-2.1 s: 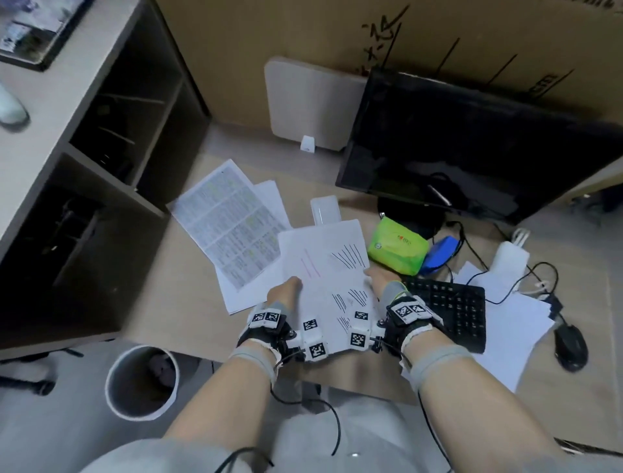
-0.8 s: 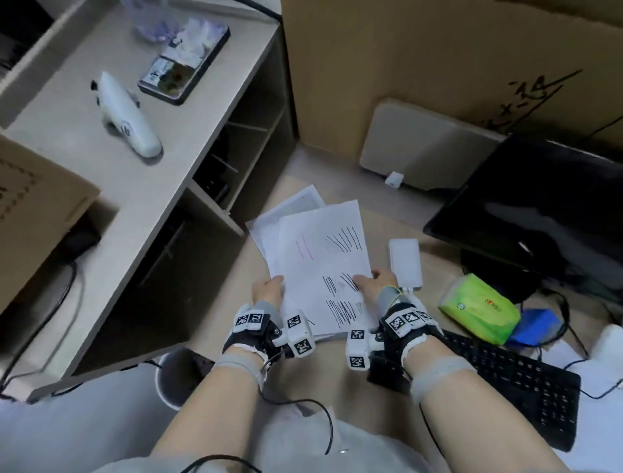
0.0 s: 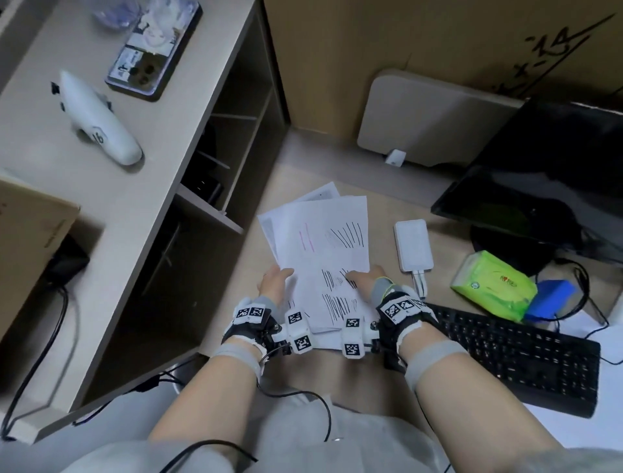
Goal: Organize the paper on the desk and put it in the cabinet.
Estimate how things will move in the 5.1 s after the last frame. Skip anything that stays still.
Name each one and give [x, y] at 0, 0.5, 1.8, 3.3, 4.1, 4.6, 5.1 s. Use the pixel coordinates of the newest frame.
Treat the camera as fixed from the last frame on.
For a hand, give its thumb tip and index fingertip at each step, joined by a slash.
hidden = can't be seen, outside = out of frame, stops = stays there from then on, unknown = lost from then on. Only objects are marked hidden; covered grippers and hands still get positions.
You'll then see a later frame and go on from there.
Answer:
stack of white papers with pen marks: [323, 258] [350, 228] [359, 222] outside outside outside outside
printed paper sheets: [287, 210] [298, 149] hidden hidden hidden hidden hidden
stack of blank white papers: [594, 414] [594, 414] [594, 414] [594, 414] [583, 416] [559, 412] outside
left hand: [294, 267]/[281, 269] [316, 254]/[313, 244] [314, 215]/[313, 204] [606, 374]/[598, 359] outside outside/[606, 357] [611, 374]/[584, 359]
right hand: [349, 281]/[366, 274] [392, 259]/[389, 247] [395, 229]/[397, 226] outside outside outside outside

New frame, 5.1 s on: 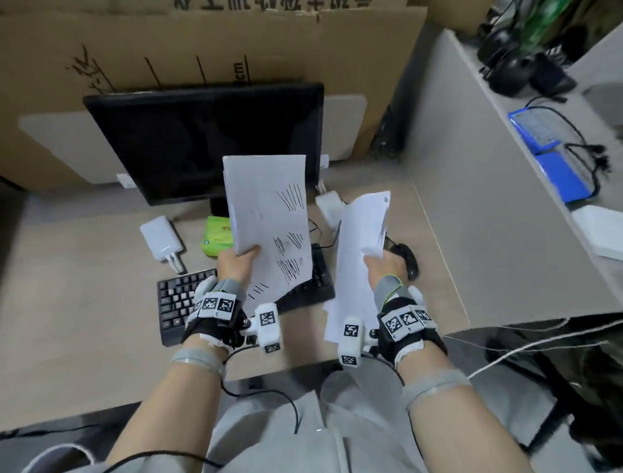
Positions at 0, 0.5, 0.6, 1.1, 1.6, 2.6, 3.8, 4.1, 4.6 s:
stack of white papers with pen marks: [270, 222] [231, 269] [224, 269] [215, 297] [216, 279] [116, 225] [8, 257] outside [18, 265]
stack of blank white papers: [358, 258] [281, 212] [276, 230] [267, 274] [219, 275] hidden hidden hidden hidden
left hand: [259, 247]/[254, 248] [236, 291]/[226, 297] [234, 296]/[223, 301] [212, 297]/[211, 297] [197, 293]/[191, 305] [73, 265]/[70, 248] outside outside outside
right hand: [369, 259]/[362, 251] [336, 212]/[336, 208] [325, 217]/[325, 211] [299, 266]/[302, 259] [249, 257]/[273, 232] [178, 231]/[174, 223] [66, 235]/[57, 221] [42, 243]/[39, 230] [65, 270]/[74, 260]

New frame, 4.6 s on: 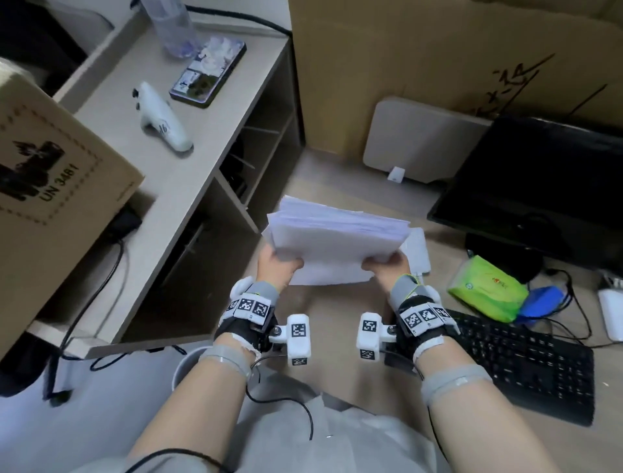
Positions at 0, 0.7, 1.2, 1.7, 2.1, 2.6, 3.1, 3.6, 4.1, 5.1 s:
stack of white papers with pen marks: [333, 244] [328, 234] [328, 210] [322, 195] [319, 169] [317, 205] [306, 213] [341, 233] [344, 245] [345, 232]
white sheet with star doodles: hidden hidden hidden hidden [351, 270] [419, 217] [379, 204] [359, 231] [351, 246] [344, 239]
left hand: [301, 263]/[293, 250] [291, 254]/[288, 226] [297, 215]/[292, 204] [296, 215]/[293, 212] [289, 203]/[288, 195] [280, 213]/[283, 205] [305, 221]/[307, 220] [313, 232]/[314, 229] [311, 247]/[312, 240] [327, 244]/[305, 218]
right hand: [361, 265]/[367, 257] [352, 256]/[356, 245] [362, 218]/[368, 210] [357, 253]/[359, 240] [357, 266]/[365, 255] [442, 253]/[440, 258] [407, 240]/[407, 239] [372, 253]/[379, 241] [371, 260]/[377, 254] [369, 260]/[377, 245]

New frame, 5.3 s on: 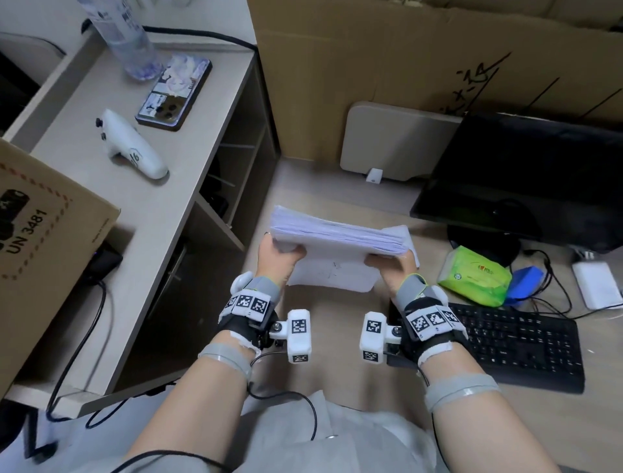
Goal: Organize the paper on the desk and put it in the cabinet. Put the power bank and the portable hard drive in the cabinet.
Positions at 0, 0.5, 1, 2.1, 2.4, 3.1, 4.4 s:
stack of white papers with pen marks: [336, 249] [336, 243] [360, 237] [280, 192] [268, 190] hidden [246, 190]
white sheet with star doodles: [336, 261] [334, 254] [359, 237] [281, 194] [269, 191] hidden hidden
white power bank: [407, 244] [407, 244] [407, 244] [407, 244] [407, 244] [407, 244] [377, 240]
left hand: [305, 250]/[296, 235] [306, 245]/[300, 233] [319, 255]/[311, 249] [250, 250]/[250, 250] [246, 245]/[251, 250] [247, 246]/[246, 242] [349, 249]/[345, 255]
right hand: [370, 262]/[372, 247] [356, 256]/[364, 251] [379, 243]/[380, 235] [305, 217]/[301, 219] [272, 205]/[268, 204] [255, 199]/[253, 201] [372, 251]/[381, 256]

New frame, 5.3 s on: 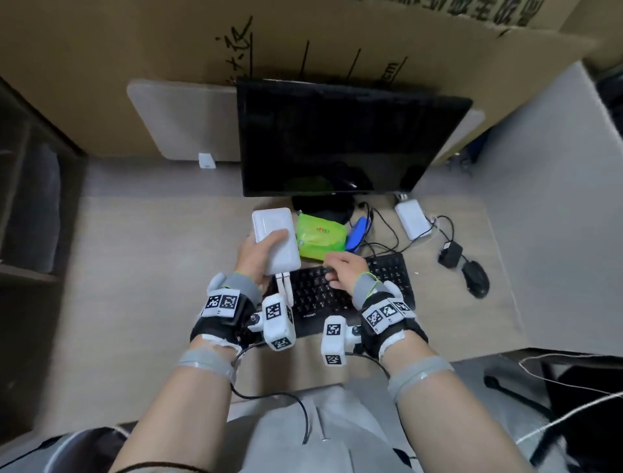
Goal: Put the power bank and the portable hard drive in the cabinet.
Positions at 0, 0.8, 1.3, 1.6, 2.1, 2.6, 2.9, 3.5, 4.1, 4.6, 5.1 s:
white power bank: [276, 240] [330, 245] [342, 238] [343, 239] [375, 233] [375, 229] [380, 231] [379, 259] [363, 267] [370, 261] [360, 243]
white power bank: [413, 218] [413, 218] [413, 218] [413, 218] [409, 219] [401, 219] [401, 220] [369, 246] [373, 222] [363, 241] [347, 235]
left hand: [287, 234]/[281, 233] [339, 236]/[331, 242] [350, 227]/[337, 236] [352, 229]/[340, 238] [385, 224]/[370, 233] [378, 216]/[365, 228] [385, 212]/[367, 226] [391, 239]/[372, 243] [354, 237]/[346, 250] [398, 248]/[367, 240] [381, 228]/[362, 224]
right hand: [327, 260]/[324, 257] [364, 215]/[363, 222] [386, 210]/[387, 206] [396, 221]/[387, 218] [425, 225]/[430, 227] [403, 230]/[425, 218] [410, 224]/[417, 228] [395, 269]/[386, 241] [404, 218]/[396, 212] [379, 221]/[371, 214] [371, 211]/[356, 209]

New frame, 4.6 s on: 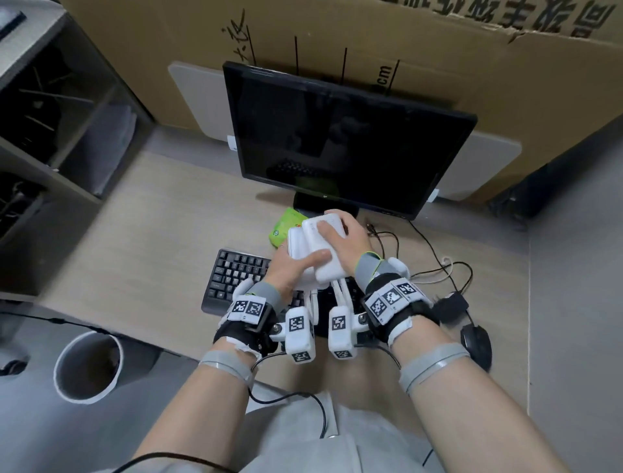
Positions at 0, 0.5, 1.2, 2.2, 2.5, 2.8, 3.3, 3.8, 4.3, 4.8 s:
white power bank: [300, 258] [302, 240] [295, 235] [257, 246] [234, 238] [239, 251] [240, 259] [217, 245] [185, 240] [153, 248]
white power bank: [326, 247] [315, 236] [298, 235] [264, 242] [250, 247] [247, 245] [246, 256] [218, 242] [197, 236] [167, 242]
blue portable hard drive with cable: [356, 251] [356, 251] [349, 253] [292, 222] [256, 232] [237, 220] [234, 230] [199, 217] [181, 207] [177, 203]
left hand: [331, 254]/[317, 242] [326, 230]/[320, 226] [305, 215]/[304, 225] [257, 212]/[270, 235] [241, 212]/[263, 233] [239, 210]/[251, 216] [236, 220]/[248, 227] [203, 206]/[211, 218] [181, 196]/[198, 204] [141, 218]/[167, 236]
right hand: [323, 221]/[326, 215] [322, 211]/[319, 208] [331, 238]/[368, 247] [271, 218]/[300, 192] [254, 242]/[266, 190] [236, 208]/[259, 185] [301, 225]/[294, 226] [325, 212]/[318, 212] [176, 206]/[197, 192] [161, 219]/[178, 209]

